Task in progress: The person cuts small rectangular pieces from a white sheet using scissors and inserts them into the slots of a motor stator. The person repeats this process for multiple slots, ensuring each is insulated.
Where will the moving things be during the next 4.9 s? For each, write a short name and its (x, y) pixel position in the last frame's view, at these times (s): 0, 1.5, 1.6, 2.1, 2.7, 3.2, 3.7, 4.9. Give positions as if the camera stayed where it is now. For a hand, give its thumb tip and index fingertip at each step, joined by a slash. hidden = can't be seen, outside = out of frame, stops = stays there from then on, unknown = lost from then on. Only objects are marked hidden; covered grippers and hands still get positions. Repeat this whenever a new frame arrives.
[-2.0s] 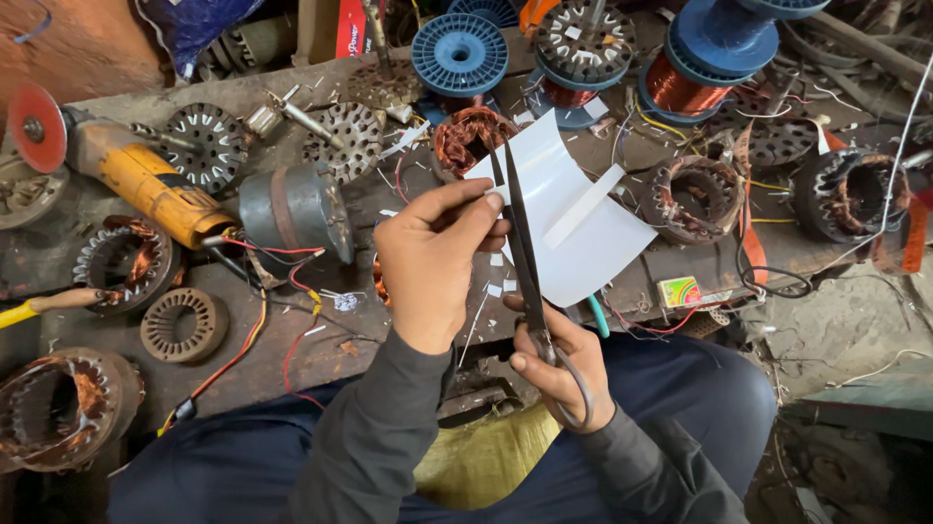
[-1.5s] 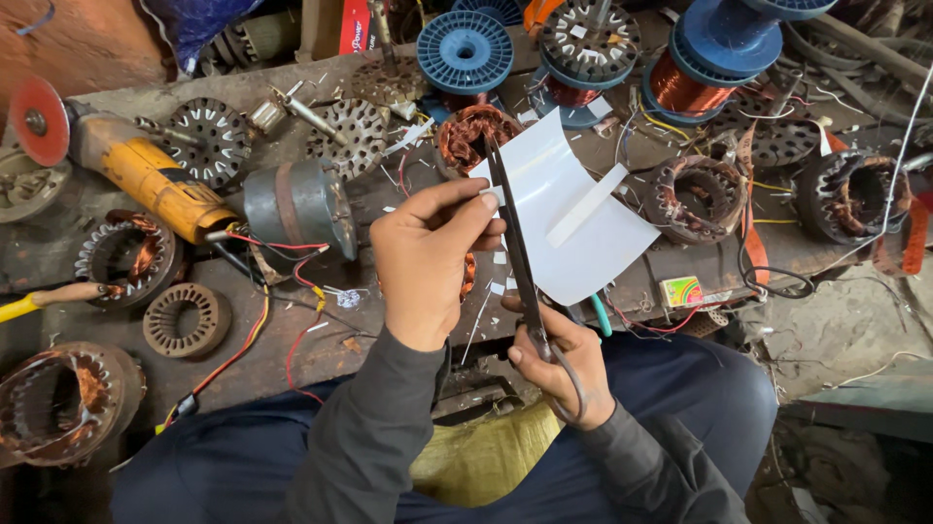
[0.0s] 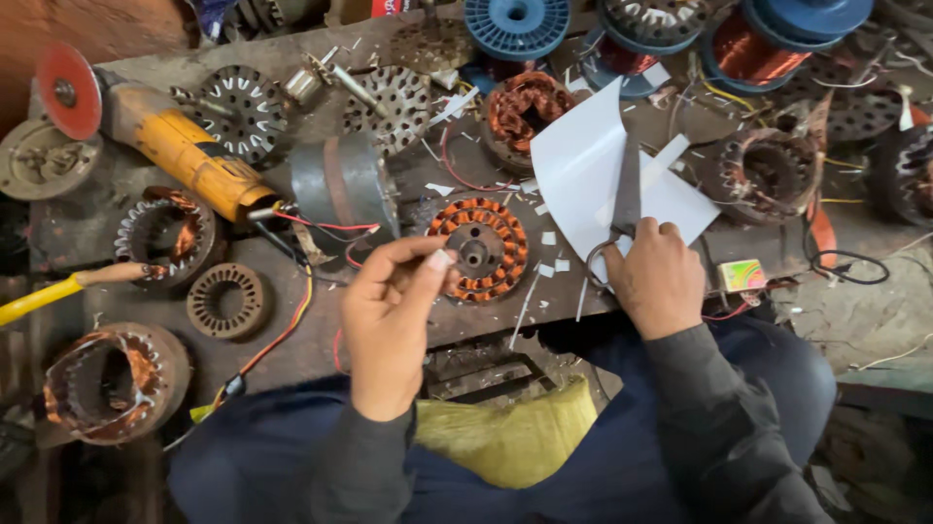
copper-wound stator with shaft: (477, 250) (477, 250) (477, 250) (477, 250) (477, 250) (477, 250) (495, 248) (504, 290)
small white insulation paper piece: (442, 259) hidden hidden (529, 303) (525, 327) (530, 331) (585, 261) (519, 284)
right hand: (606, 243)/(644, 239) (537, 312)/(537, 303) (536, 320)/(539, 303) (547, 317)/(543, 297) (528, 339)/(537, 308) (540, 347)/(552, 319) (595, 269)/(598, 245) (527, 303)/(528, 281)

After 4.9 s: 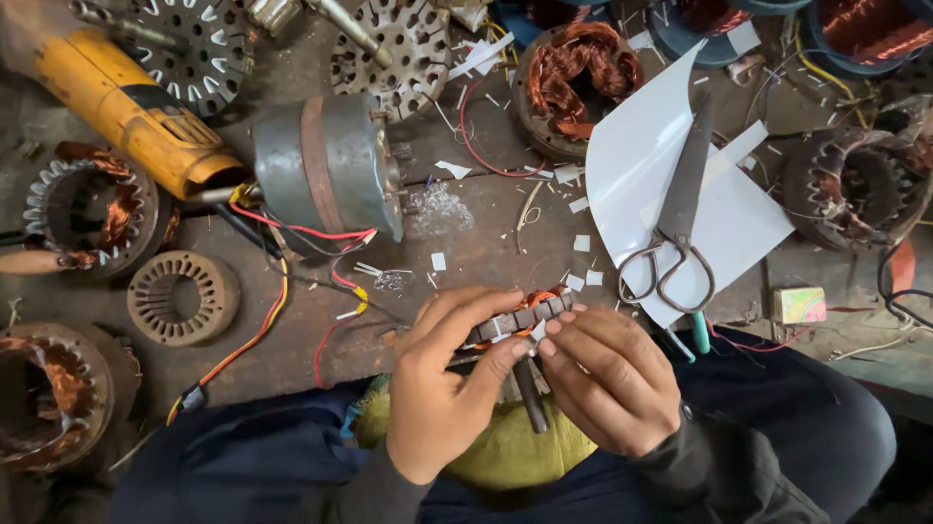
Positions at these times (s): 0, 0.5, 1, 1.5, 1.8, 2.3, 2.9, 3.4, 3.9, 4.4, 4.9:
right hand: (545, 352)/(552, 337) (543, 351)/(552, 339) (549, 354)/(554, 341) (549, 354)/(553, 342) (549, 358)/(551, 343) (554, 354)/(557, 336) (553, 350)/(560, 334) (561, 351)/(557, 331) (558, 338)/(558, 318) (548, 342)/(550, 319) (540, 337)/(555, 323)

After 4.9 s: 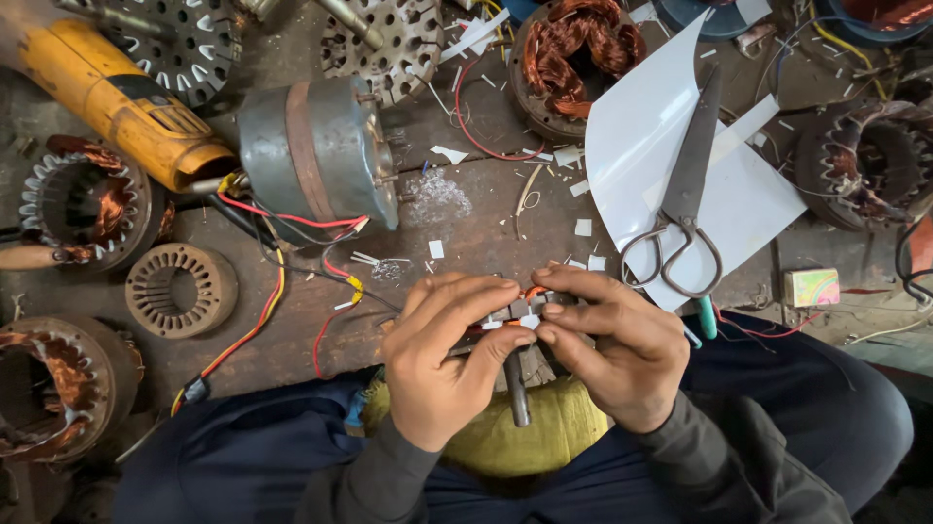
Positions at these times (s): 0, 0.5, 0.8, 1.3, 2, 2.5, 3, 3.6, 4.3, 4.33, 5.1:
copper-wound stator with shaft: (509, 311) (509, 312) (510, 310) (508, 313) (510, 312) (510, 312) (512, 305) (534, 308) (510, 310) (509, 308) (570, 314)
small white insulation paper piece: (529, 322) (532, 319) (532, 319) (530, 319) (530, 318) (531, 317) (534, 302) (560, 299) (570, 303) (568, 299) (608, 269)
left hand: (527, 327)/(508, 287) (527, 329)/(508, 282) (533, 336)/(509, 288) (531, 329)/(506, 285) (520, 319)/(510, 287) (519, 317)/(510, 287) (515, 311)/(511, 268) (528, 318)/(537, 266) (515, 323)/(477, 264) (523, 332)/(477, 269) (568, 327)/(546, 306)
right hand: (542, 328)/(557, 313) (542, 333)/(556, 306) (545, 330)/(556, 309) (545, 327)/(555, 305) (538, 325)/(557, 313) (537, 318)/(557, 308) (537, 313)/(555, 289) (561, 295)/(579, 288) (593, 306)/(601, 296) (593, 305)/(598, 294) (627, 277)/(623, 266)

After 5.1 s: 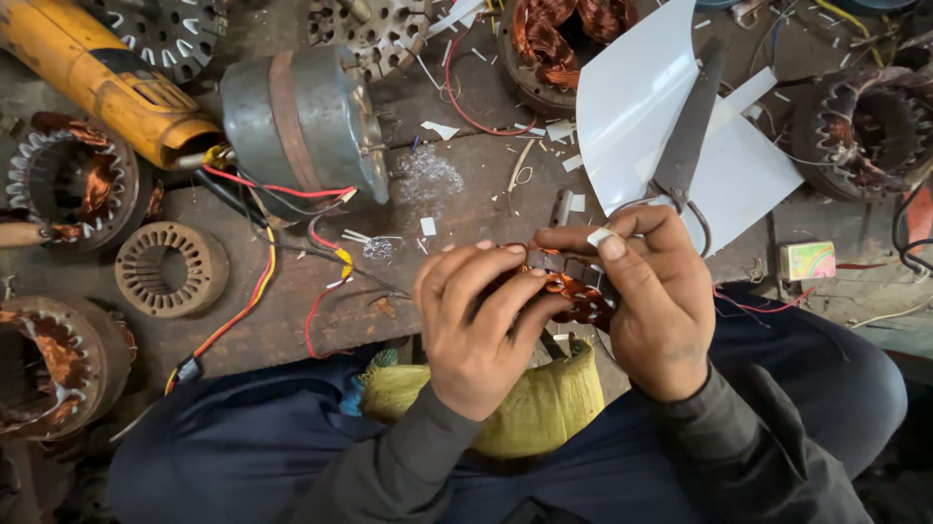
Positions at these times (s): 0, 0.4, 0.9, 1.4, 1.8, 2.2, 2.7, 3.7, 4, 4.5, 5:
copper-wound stator with shaft: (561, 284) (564, 292) (560, 287) (545, 275) (551, 275) (548, 278) (552, 278) stops
small white insulation paper piece: (599, 237) (599, 233) (622, 242) (645, 308) (570, 285) hidden hidden hidden (683, 278) (671, 299) (628, 302)
left hand: (560, 298)/(536, 274) (568, 309)/(533, 288) (556, 301)/(519, 287) (559, 295)/(514, 296) (555, 293)/(520, 298) (557, 299)/(526, 302) stops
right hand: (619, 245)/(615, 235) (616, 243)/(609, 232) (640, 245)/(647, 242) (674, 308)/(660, 300) (569, 305)/(579, 280) (576, 301)/(579, 284) (580, 294)/(583, 279) (751, 333)/(753, 276) (692, 283)/(675, 244) (675, 305)/(694, 291) (662, 322)/(679, 294)

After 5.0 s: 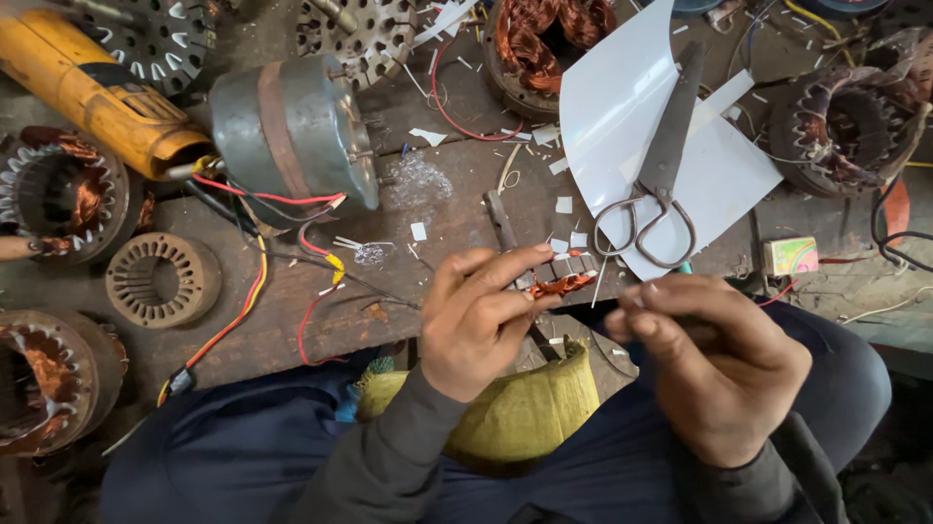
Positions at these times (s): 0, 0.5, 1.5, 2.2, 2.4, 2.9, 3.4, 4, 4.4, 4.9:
copper-wound stator with shaft: (539, 279) (541, 280) (547, 290) (563, 295) (563, 297) (562, 299) (567, 300) (569, 298) stops
small white insulation paper piece: (609, 298) (573, 302) (553, 307) (572, 313) (573, 317) (571, 321) (576, 323) (581, 318) (585, 316) (577, 307)
left hand: (551, 295)/(517, 298) (545, 297)/(520, 304) (545, 310)/(523, 314) (570, 322)/(544, 326) (566, 321)/(546, 325) (564, 322)/(544, 326) (568, 325)/(545, 331) (575, 323)/(551, 332) stops
right hand: (643, 316)/(658, 288) (577, 301)/(596, 290) (569, 323)/(566, 308) (579, 329)/(583, 313) (580, 332)/(582, 317) (575, 338)/(584, 330) (580, 344)/(592, 325) (580, 332)/(594, 322) (587, 323)/(600, 312) (588, 319)/(598, 309)

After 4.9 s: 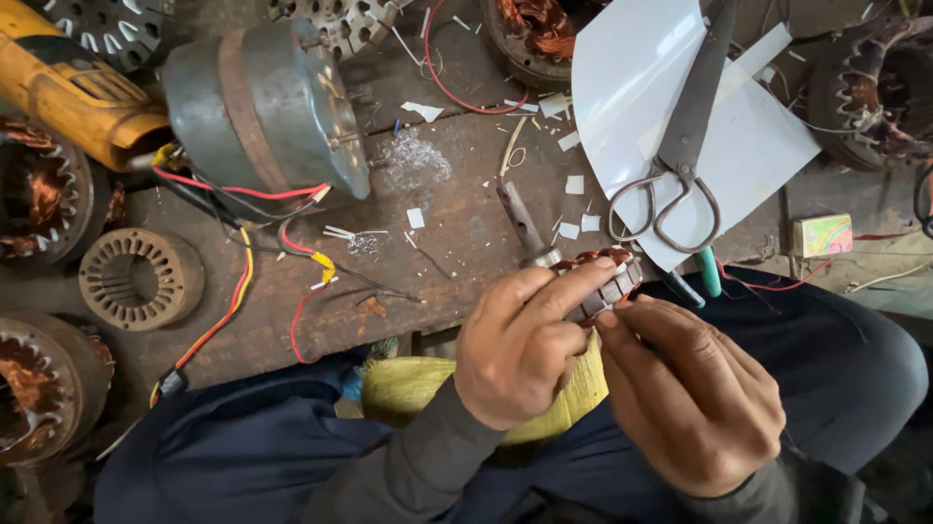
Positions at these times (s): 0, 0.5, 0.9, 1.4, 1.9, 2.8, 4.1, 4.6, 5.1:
copper-wound stator with shaft: (586, 293) (564, 292) (543, 289) (548, 286) (545, 302) (542, 316) (554, 327) stops
small white insulation paper piece: (592, 307) (584, 297) (566, 297) (571, 292) (572, 297) hidden hidden hidden hidden
left hand: (588, 324)/(565, 332) (586, 318)/(539, 294) (569, 313)/(496, 279) (569, 307)/(493, 289) (576, 337)/(559, 278) (580, 355)/(553, 297) (574, 372)/(565, 326) (576, 366)/(572, 326) (584, 365)/(577, 301)
right hand: (604, 321)/(616, 312) (609, 302)/(634, 263) (582, 310)/(593, 260) (588, 303)/(608, 271) (577, 317)/(603, 276) (574, 341)/(601, 298) (572, 354)/(600, 330) (579, 349)/(602, 328) (596, 327)/(618, 305)

